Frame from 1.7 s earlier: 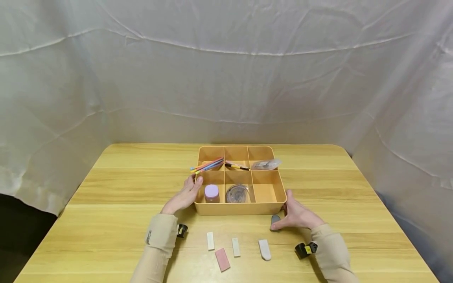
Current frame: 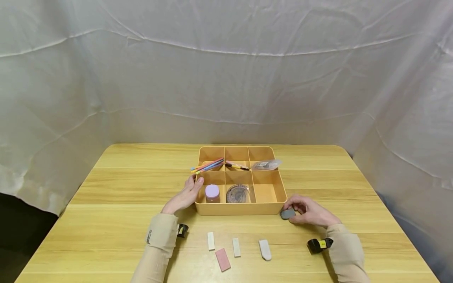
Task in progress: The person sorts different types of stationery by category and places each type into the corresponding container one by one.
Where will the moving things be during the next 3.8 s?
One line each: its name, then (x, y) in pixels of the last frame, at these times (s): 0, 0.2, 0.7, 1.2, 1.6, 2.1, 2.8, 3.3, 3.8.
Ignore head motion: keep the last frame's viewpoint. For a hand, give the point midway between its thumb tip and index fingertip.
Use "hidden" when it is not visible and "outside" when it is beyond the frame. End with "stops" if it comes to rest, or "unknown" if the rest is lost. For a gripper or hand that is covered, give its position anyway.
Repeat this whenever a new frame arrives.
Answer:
dark gray eraser: (287, 214) (288, 214) (287, 213) (288, 210) (292, 207) (298, 186) (267, 183) (263, 189) hidden
right hand: (288, 214) (287, 214) (287, 213) (289, 210) (292, 206) (297, 186) (270, 186) (268, 192) unknown

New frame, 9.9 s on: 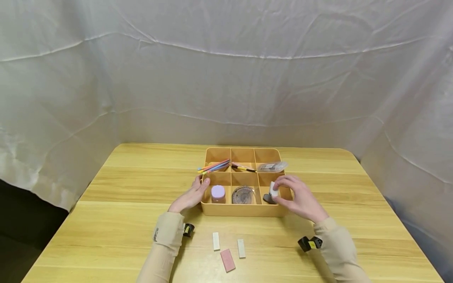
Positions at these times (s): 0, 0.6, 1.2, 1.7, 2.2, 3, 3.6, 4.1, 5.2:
right hand: (274, 195) (270, 197) (271, 201) (274, 189) (285, 181) stops

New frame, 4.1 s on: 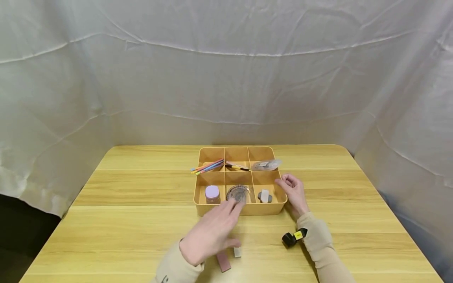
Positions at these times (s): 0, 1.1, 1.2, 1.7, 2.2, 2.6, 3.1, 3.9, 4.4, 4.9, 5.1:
small white rectangular eraser: (237, 251) hidden hidden hidden hidden (243, 237) (250, 211) hidden hidden hidden hidden
left hand: (243, 224) (239, 248) (239, 248) (238, 248) (240, 247) (246, 238) (252, 214) (265, 192) (264, 193) (236, 243) (229, 253)

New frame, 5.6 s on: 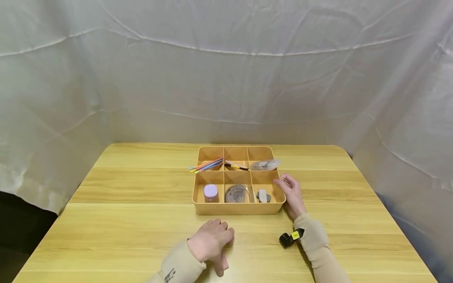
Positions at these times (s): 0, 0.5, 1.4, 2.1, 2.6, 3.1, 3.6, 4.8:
pink eraser: (224, 262) (224, 262) (226, 254) (229, 246) (234, 239) (247, 226) (258, 204) (268, 192)
left hand: (224, 261) (224, 262) (227, 254) (228, 246) (234, 242) (251, 228) (260, 204) (267, 190)

